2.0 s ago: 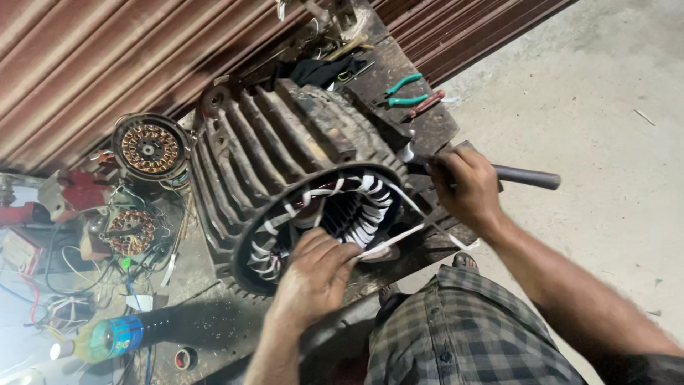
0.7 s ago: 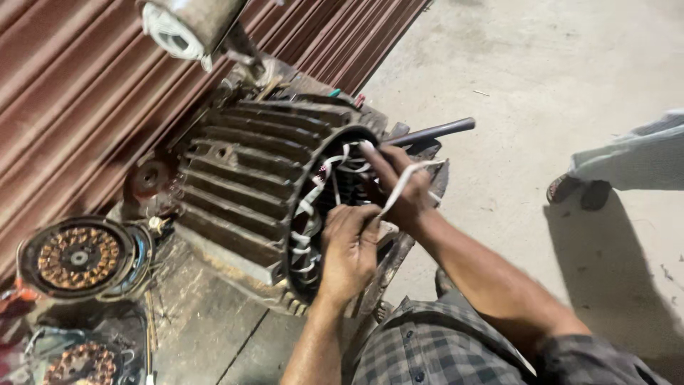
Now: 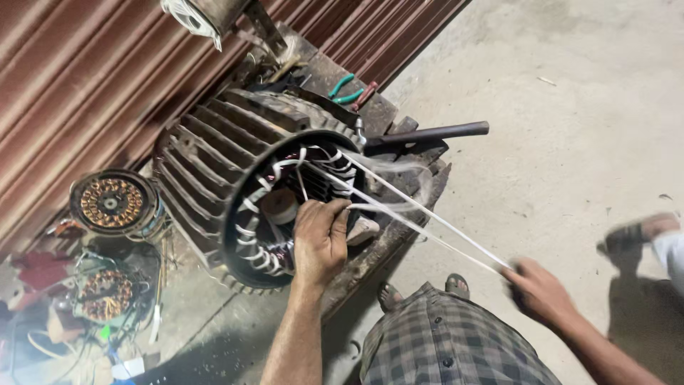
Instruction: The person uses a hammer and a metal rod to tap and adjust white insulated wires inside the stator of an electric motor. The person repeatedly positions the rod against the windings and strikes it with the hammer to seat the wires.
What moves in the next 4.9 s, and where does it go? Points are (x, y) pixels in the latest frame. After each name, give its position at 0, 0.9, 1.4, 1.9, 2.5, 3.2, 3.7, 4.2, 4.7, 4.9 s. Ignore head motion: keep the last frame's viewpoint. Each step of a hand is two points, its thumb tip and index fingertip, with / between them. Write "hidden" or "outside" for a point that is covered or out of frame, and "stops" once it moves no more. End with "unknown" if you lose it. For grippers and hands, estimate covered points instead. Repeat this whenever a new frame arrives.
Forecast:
ball-peen hammer with dark handle: (419, 135) (419, 135) (419, 135) (419, 135) (419, 135) (419, 135) (429, 137) (408, 114) (367, 123) (359, 107)
white binding tape: (422, 222) (408, 192) (424, 212) (419, 194) (439, 253) (439, 204) (359, 184) (348, 187) (352, 193) (353, 182)
left hand: (347, 209)/(346, 203) (378, 206)/(371, 199) (394, 198)/(389, 190) (373, 209)/(367, 200) (340, 184)/(350, 120) (381, 212)/(384, 211) (388, 186)/(382, 195) (383, 170)/(380, 179) (386, 180)/(384, 188) (388, 180)/(380, 177)
right hand: (510, 283)/(497, 270) (370, 221)/(370, 210) (422, 269)/(418, 265) (381, 217)/(382, 202) (511, 318)/(509, 320) (528, 188)/(523, 183) (401, 149)/(390, 136) (392, 122)/(384, 120) (371, 135)/(354, 126) (356, 114)/(360, 116)

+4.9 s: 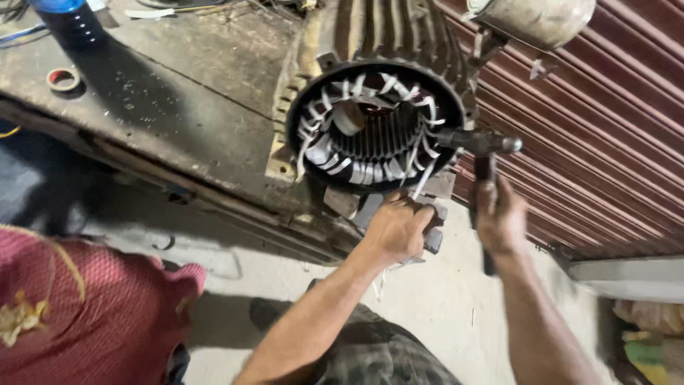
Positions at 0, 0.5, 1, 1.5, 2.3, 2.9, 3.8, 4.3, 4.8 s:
ball-peen hammer with dark handle: (486, 176) (480, 177) (477, 191) (446, 202) (513, 191) (495, 199) (466, 207) (450, 212) (450, 212)
white binding tape: (418, 188) (425, 178) (423, 181) (446, 171) (423, 194) (438, 191) (457, 234) (426, 209) (410, 199)
left hand: (430, 222)/(432, 214) (428, 213)/(430, 208) (434, 206)/(436, 206) (437, 207)/(443, 203) (434, 202)/(433, 204) (452, 218)/(438, 217) (450, 218)/(446, 214) (407, 215)/(410, 214) (399, 226)/(409, 223)
right hand: (488, 176)/(478, 179) (454, 167)/(432, 138) (442, 176)/(412, 150) (418, 183)/(385, 168) (473, 200)/(461, 179) (492, 216)/(497, 203) (433, 157)/(467, 119) (435, 130)/(448, 105) (413, 153)/(398, 148)

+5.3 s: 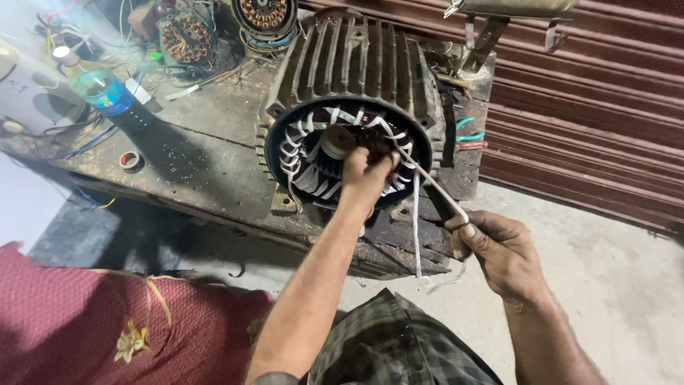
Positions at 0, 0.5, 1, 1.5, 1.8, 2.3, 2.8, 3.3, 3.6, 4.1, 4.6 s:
ball-peen hammer with dark handle: (440, 203) (440, 203) (440, 203) (440, 203) (440, 203) (440, 203) (440, 203) (440, 203) (440, 203) (440, 203) (459, 204)
white binding tape: (433, 187) (438, 187) (432, 197) (420, 211) (401, 194) (339, 208) (413, 204) (350, 222) (344, 246) (369, 228) (383, 190)
left hand: (392, 163)/(387, 160) (397, 160)/(389, 144) (398, 163)/(380, 151) (396, 157)/(385, 148) (355, 190)/(364, 196) (238, 301)/(242, 295) (376, 166)/(375, 155) (301, 293)/(311, 283) (282, 344)/(291, 339) (314, 298)/(318, 286) (383, 212)/(387, 214)
right hand: (467, 231)/(453, 228) (482, 235)/(469, 233) (459, 248)/(445, 240) (436, 262)/(424, 257) (440, 254)/(428, 248) (437, 274)/(429, 265) (432, 278)/(430, 275) (404, 199)/(425, 185) (401, 153)/(419, 155) (356, 248)/(358, 247) (445, 215)/(461, 191)

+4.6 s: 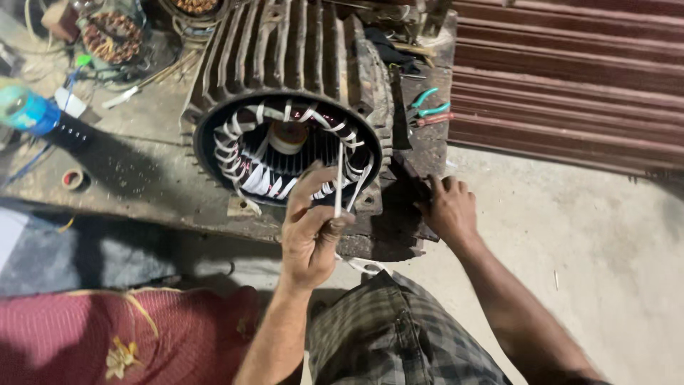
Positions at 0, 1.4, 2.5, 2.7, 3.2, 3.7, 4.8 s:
ball-peen hammer with dark handle: (427, 195) (418, 175) (333, 204) (366, 160) (425, 243) (406, 198) (406, 198)
white binding tape: (340, 192) (353, 193) (337, 189) (332, 181) (339, 201) (367, 219) (376, 181)
left hand: (342, 216)/(348, 216) (369, 227)/(365, 232) (352, 231)/(343, 226) (342, 228)/(335, 223) (346, 247)/(336, 247) (401, 295)/(386, 288) (343, 185)/(341, 190)
right hand: (421, 205)/(434, 178) (426, 197)/(426, 204) (350, 206)/(328, 176) (373, 175)/(373, 142) (430, 252)/(443, 235) (390, 208)/(388, 203) (409, 207)/(399, 211)

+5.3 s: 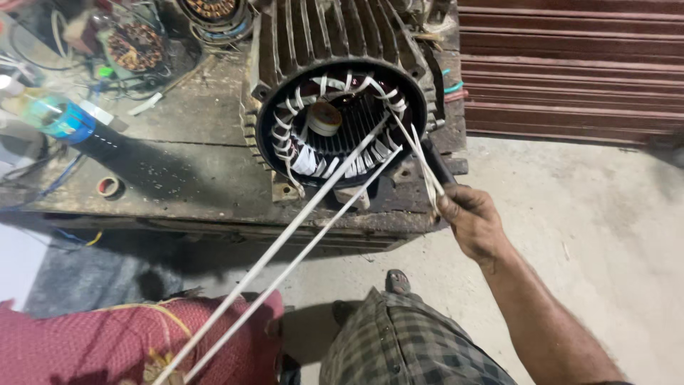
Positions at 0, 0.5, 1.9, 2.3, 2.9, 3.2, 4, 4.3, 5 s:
ball-peen hammer with dark handle: (440, 173) (440, 173) (440, 173) (449, 182) (477, 176) (459, 162) (422, 191) (404, 193) (421, 173)
white binding tape: (337, 192) (387, 169) (383, 202) (399, 176) (389, 183) (391, 187) (361, 208) (368, 158) (365, 173)
left hand: (186, 326)/(189, 331) (338, 171)/(327, 150) (376, 224)/(370, 206) (406, 199)/(408, 195) (434, 205)/(426, 212) (435, 208)/(427, 214) (401, 214)/(399, 212) (392, 210)/(392, 205) (381, 202)/(379, 197)
right hand: (442, 200)/(434, 198) (437, 196)/(439, 192) (393, 254)/(397, 252) (431, 186)/(446, 155) (455, 174)/(451, 169) (440, 164)/(434, 155) (424, 187)/(433, 171) (397, 194)/(388, 162) (397, 161)/(372, 139)

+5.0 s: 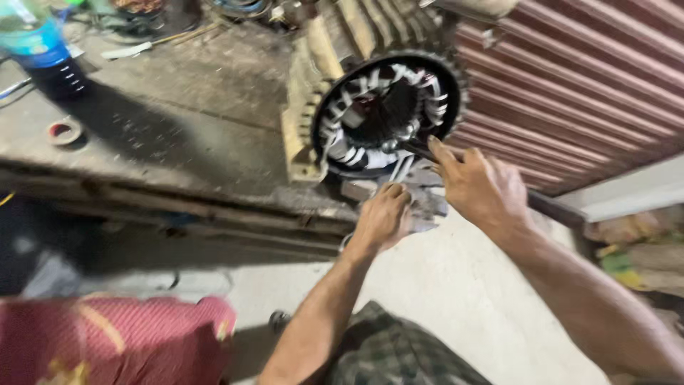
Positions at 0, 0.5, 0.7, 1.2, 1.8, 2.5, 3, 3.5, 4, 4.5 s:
ball-peen hammer with dark handle: (476, 175) (468, 177) (475, 193) (454, 169) (454, 169) (454, 169) (454, 169) (454, 169) (454, 169) hidden
white binding tape: (400, 171) (406, 167) (415, 168) (437, 177) (437, 153) (437, 153) (415, 157) (343, 191) (436, 150) (418, 173)
left hand: (411, 201)/(410, 196) (412, 216)/(409, 210) (437, 216)/(423, 218) (487, 239)/(475, 234) (403, 151)/(372, 130) (416, 176)/(403, 153) (394, 180)/(396, 175) (102, 339)/(95, 341) (400, 144)/(387, 129) (432, 208)/(429, 213)
right hand: (445, 163)/(427, 138) (464, 189)/(468, 166) (468, 205)/(475, 186) (435, 183)/(425, 179) (469, 170)/(455, 182) (475, 172)/(464, 178) (455, 181)/(443, 186) (465, 182)/(454, 184) (463, 181)/(454, 176) (425, 146)/(430, 142)

